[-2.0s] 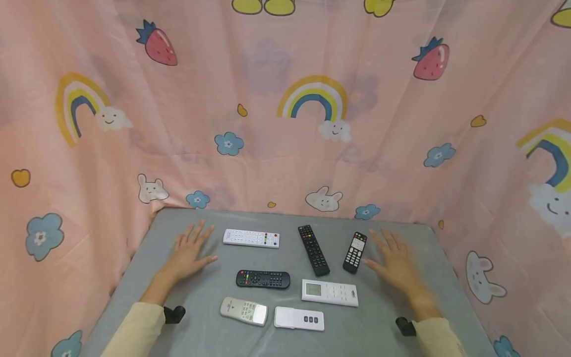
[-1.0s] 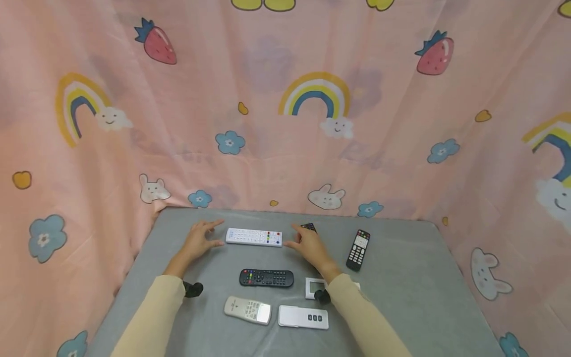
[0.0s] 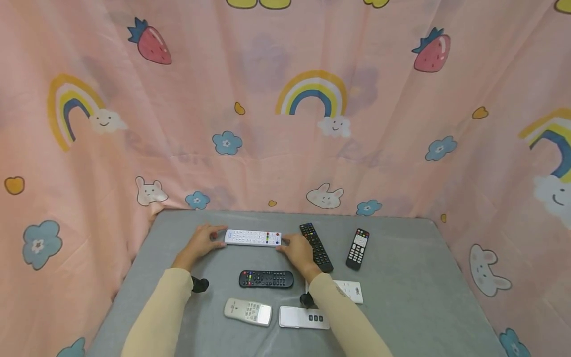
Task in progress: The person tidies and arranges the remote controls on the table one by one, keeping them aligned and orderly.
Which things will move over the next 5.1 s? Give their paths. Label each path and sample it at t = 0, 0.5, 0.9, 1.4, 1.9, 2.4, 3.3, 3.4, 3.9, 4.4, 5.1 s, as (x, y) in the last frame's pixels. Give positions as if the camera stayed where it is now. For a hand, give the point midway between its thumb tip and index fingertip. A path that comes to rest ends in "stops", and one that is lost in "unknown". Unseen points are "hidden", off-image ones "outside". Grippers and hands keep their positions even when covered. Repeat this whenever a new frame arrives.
long white remote with colored buttons: (253, 238) (253, 238) (255, 236) (255, 235) (254, 236) (251, 238) (245, 242) (244, 242) (242, 243) (243, 242) (247, 241)
left hand: (236, 235) (237, 236) (237, 236) (238, 242) (239, 248) (239, 251) (237, 259) (237, 259) (235, 261) (239, 263) (245, 261)
right hand: (287, 242) (287, 241) (289, 237) (291, 230) (286, 226) (282, 226) (273, 224) (272, 224) (267, 223) stops

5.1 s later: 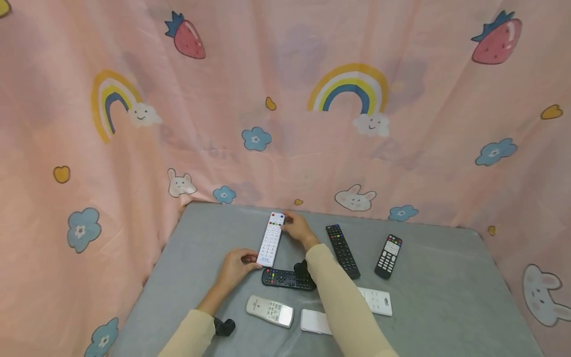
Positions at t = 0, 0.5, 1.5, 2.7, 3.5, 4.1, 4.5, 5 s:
long rectangular black remote: (343, 251) (343, 251) (343, 251) (343, 251) (351, 252) (350, 251) (347, 250) (331, 247)
left hand: (268, 260) (271, 259) (274, 253) (334, 227) (339, 228) (339, 231) (337, 227) (326, 223)
right hand: (290, 218) (290, 220) (302, 216) (364, 261) (365, 269) (362, 269) (360, 267) (343, 266)

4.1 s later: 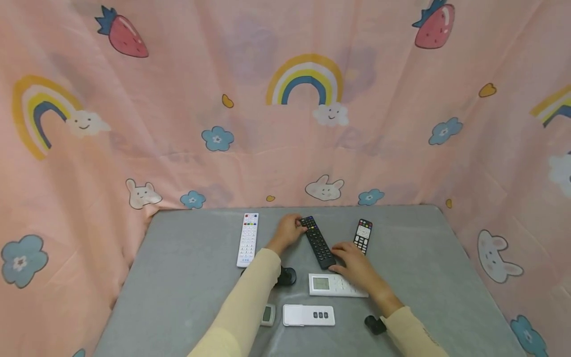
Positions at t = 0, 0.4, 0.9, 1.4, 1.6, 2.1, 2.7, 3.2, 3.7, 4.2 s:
long rectangular black remote: (319, 242) (316, 241) (301, 241) (279, 241) (273, 241) stops
left hand: (312, 222) (311, 219) (299, 216) (281, 215) (278, 217) (278, 219) (279, 219) (279, 218) (278, 218) (264, 228)
right hand: (337, 257) (334, 255) (318, 256) (294, 255) (288, 256) (285, 258) (284, 258) (284, 257) (285, 257) (301, 257)

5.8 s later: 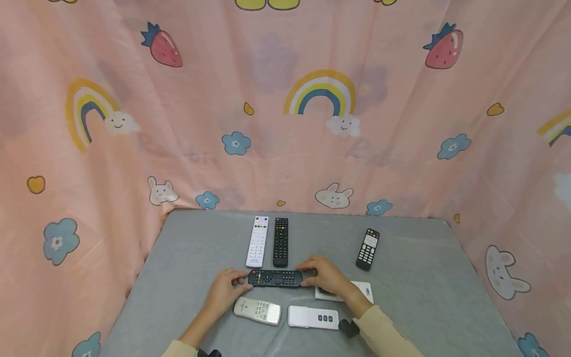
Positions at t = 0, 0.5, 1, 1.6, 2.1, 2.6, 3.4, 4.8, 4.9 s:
rounded black remote: (276, 279) (275, 278) (275, 279) (275, 275) (280, 265) (293, 256) (301, 242) stops
left hand: (259, 279) (259, 279) (259, 280) (258, 273) (265, 258) (281, 237) (300, 219) (302, 223) (302, 224)
right hand: (306, 275) (305, 276) (304, 277) (305, 277) (309, 273) (315, 269) (316, 261) (310, 262) (310, 262)

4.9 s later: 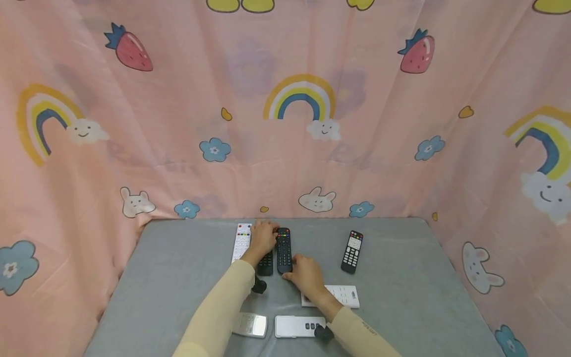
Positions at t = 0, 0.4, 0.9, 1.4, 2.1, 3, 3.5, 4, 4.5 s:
small beige remote with screen: (249, 324) (249, 324) (249, 324) (249, 324) (249, 324) (249, 324) (241, 324) (242, 315) (258, 301)
left hand: (287, 229) (286, 229) (286, 230) (286, 231) (286, 230) (241, 296) (238, 317) (238, 309) (253, 302)
right hand: (295, 267) (296, 266) (296, 266) (296, 266) (298, 263) (271, 319) (271, 324) (272, 312) (288, 291)

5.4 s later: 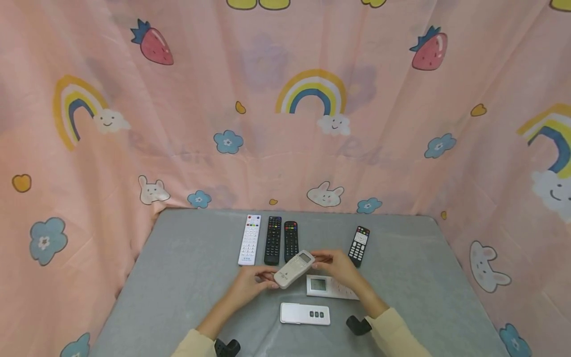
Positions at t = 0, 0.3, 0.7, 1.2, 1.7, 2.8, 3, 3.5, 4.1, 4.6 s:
small beige remote with screen: (294, 269) (300, 267) (305, 264) (311, 251) (313, 245) stops
left hand: (288, 277) (294, 277) (300, 275) (310, 260) (317, 253) (315, 252) (315, 252) (315, 252) (314, 254) (319, 276)
right hand: (319, 258) (322, 255) (325, 251) (328, 235) (324, 228) (320, 226) (321, 227) (320, 227) (327, 221) (351, 249)

